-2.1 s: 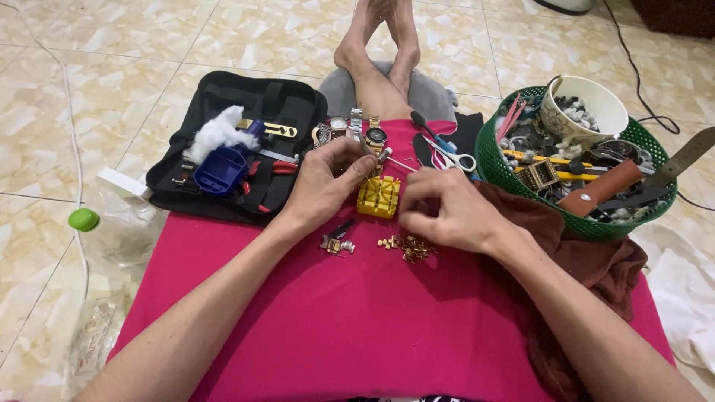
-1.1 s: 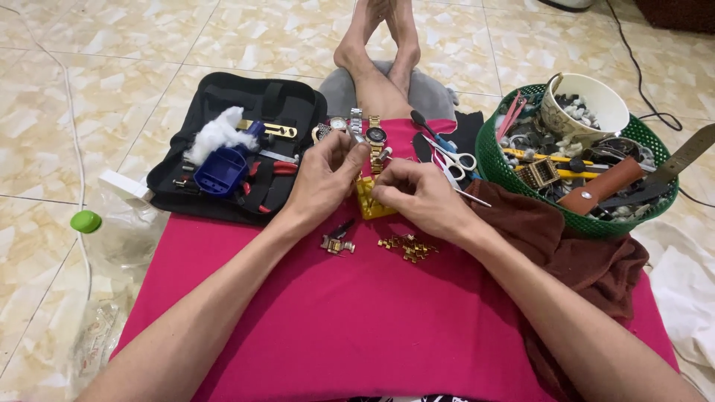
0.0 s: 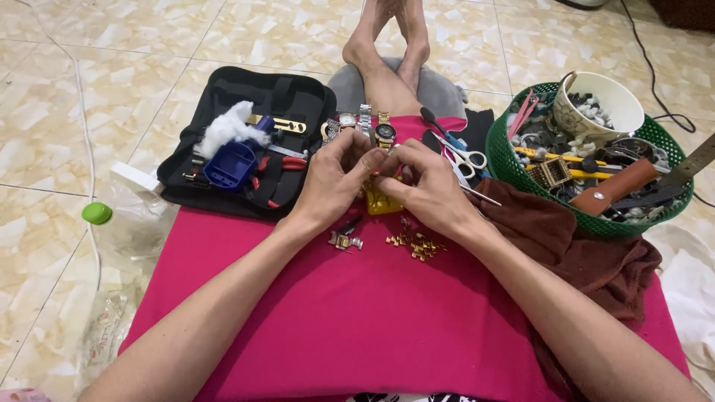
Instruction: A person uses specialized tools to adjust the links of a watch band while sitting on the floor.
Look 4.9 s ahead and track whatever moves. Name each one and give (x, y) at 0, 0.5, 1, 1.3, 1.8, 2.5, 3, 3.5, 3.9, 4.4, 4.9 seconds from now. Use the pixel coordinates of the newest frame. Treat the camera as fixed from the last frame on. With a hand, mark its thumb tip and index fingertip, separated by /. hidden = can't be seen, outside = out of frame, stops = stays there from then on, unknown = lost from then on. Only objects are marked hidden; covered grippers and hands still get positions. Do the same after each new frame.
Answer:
gold watch with partial link band: (369, 182) (372, 183) (363, 190) (364, 189) (371, 175) (365, 186) (358, 187) (364, 184) (355, 191) (364, 179) (363, 187)
left hand: (382, 150)/(374, 157) (388, 156)/(376, 159) (368, 152)/(374, 161) (368, 151)/(374, 161) (368, 145)/(368, 157) (374, 149)/(372, 152) (370, 164)/(372, 157) (358, 150)/(362, 153) (372, 142)/(363, 139) (362, 149)/(361, 149) (362, 156)/(363, 154)

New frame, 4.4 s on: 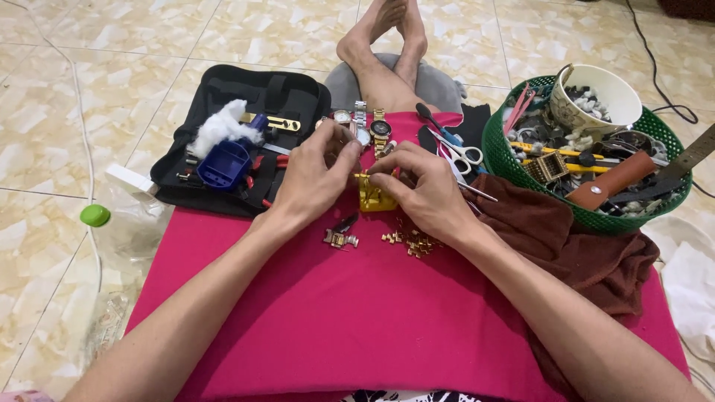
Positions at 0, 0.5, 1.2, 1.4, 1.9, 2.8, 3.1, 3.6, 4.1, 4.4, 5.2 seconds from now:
left hand: (356, 147)/(356, 147) (356, 154)/(357, 152) (358, 153)/(357, 155) (359, 156)/(361, 159) (362, 161)/(364, 164) (366, 162)/(364, 166) (371, 164)/(366, 167) (370, 168)/(370, 168) (369, 163)/(366, 164) (371, 165)/(368, 165) (382, 148)/(372, 147)
right hand: (375, 178)/(369, 170) (378, 186)/(373, 177) (375, 186)/(371, 177) (377, 188)/(372, 179) (379, 186)/(374, 176) (380, 185)/(374, 176) (382, 186)/(376, 177) (382, 186)/(376, 179) (380, 184)/(375, 175) (379, 183)/(375, 173) (375, 202)/(378, 176)

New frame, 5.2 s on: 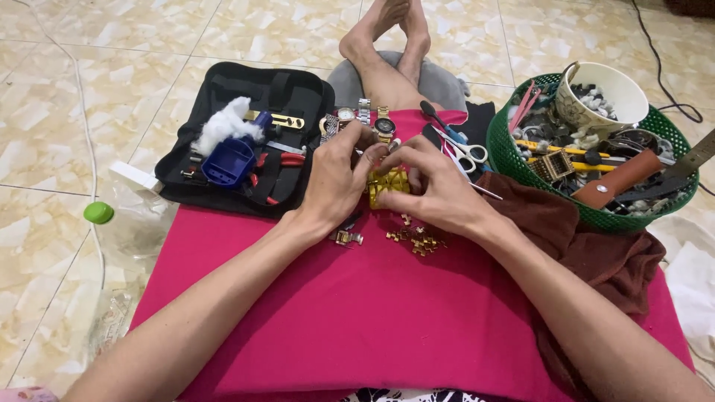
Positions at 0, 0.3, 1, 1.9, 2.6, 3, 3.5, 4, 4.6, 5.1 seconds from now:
left hand: (388, 146)/(378, 145) (384, 146)/(376, 148) (379, 155)/(377, 160) (381, 160)/(375, 165) stops
right hand: (380, 200)/(383, 174) (380, 182)/(378, 175) (386, 181)/(380, 173) (387, 181)/(381, 172) (387, 183)/(381, 173) (387, 182)/(381, 174) (389, 181)/(383, 173) (388, 181)/(382, 173) (398, 178)/(386, 168) (396, 177)/(383, 169)

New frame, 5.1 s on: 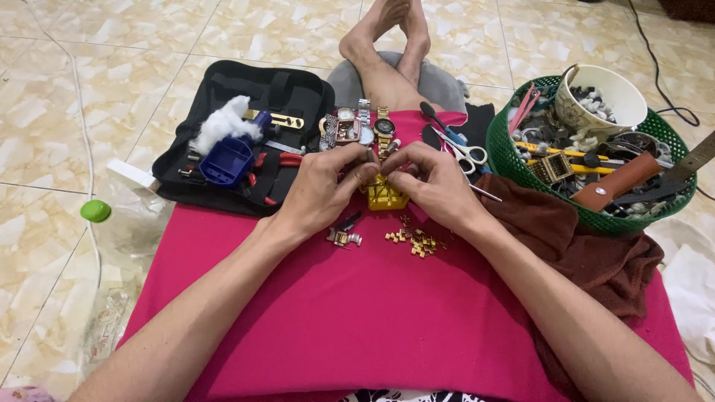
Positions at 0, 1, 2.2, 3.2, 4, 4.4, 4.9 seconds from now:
small watchmaker's hammer: (395, 144) (406, 149) (416, 129) (409, 140) (407, 144) (403, 160) (390, 154)
left hand: (377, 165)/(373, 168) (380, 168)/(384, 166) (380, 174)/(377, 169) (378, 178)/(376, 173) (377, 175)/(378, 172) (377, 173)/(372, 171) (348, 153)/(363, 147)
right hand: (393, 179)/(381, 171) (421, 155)/(412, 151) (430, 137)/(419, 133) (432, 140)/(414, 136) (420, 148)/(411, 141) (421, 164)/(414, 160) (403, 170)/(394, 154)

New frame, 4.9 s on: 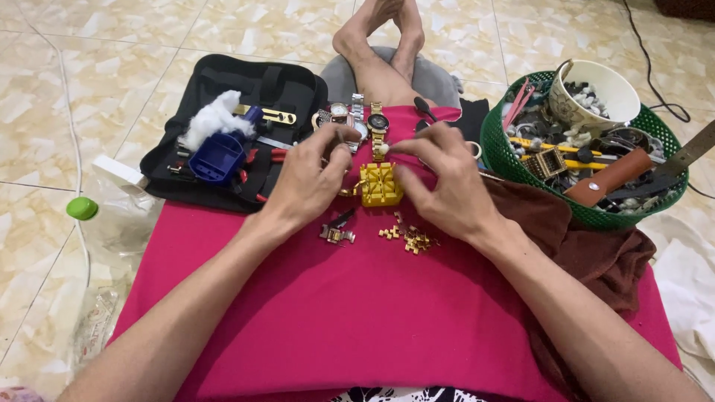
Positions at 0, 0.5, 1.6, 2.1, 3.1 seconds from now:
gold watch with partial link band: (349, 191) (339, 202) (355, 173) (361, 171) (364, 166)
left hand: (345, 149)/(360, 143) (327, 166)/(343, 177) (360, 178)/(364, 168) (372, 180)/(371, 165) (373, 175)/(374, 162)
right hand: (400, 166)/(391, 150) (354, 190)/(356, 184) (373, 175)/(377, 166) (387, 180)/(386, 164) (396, 176)/(387, 164)

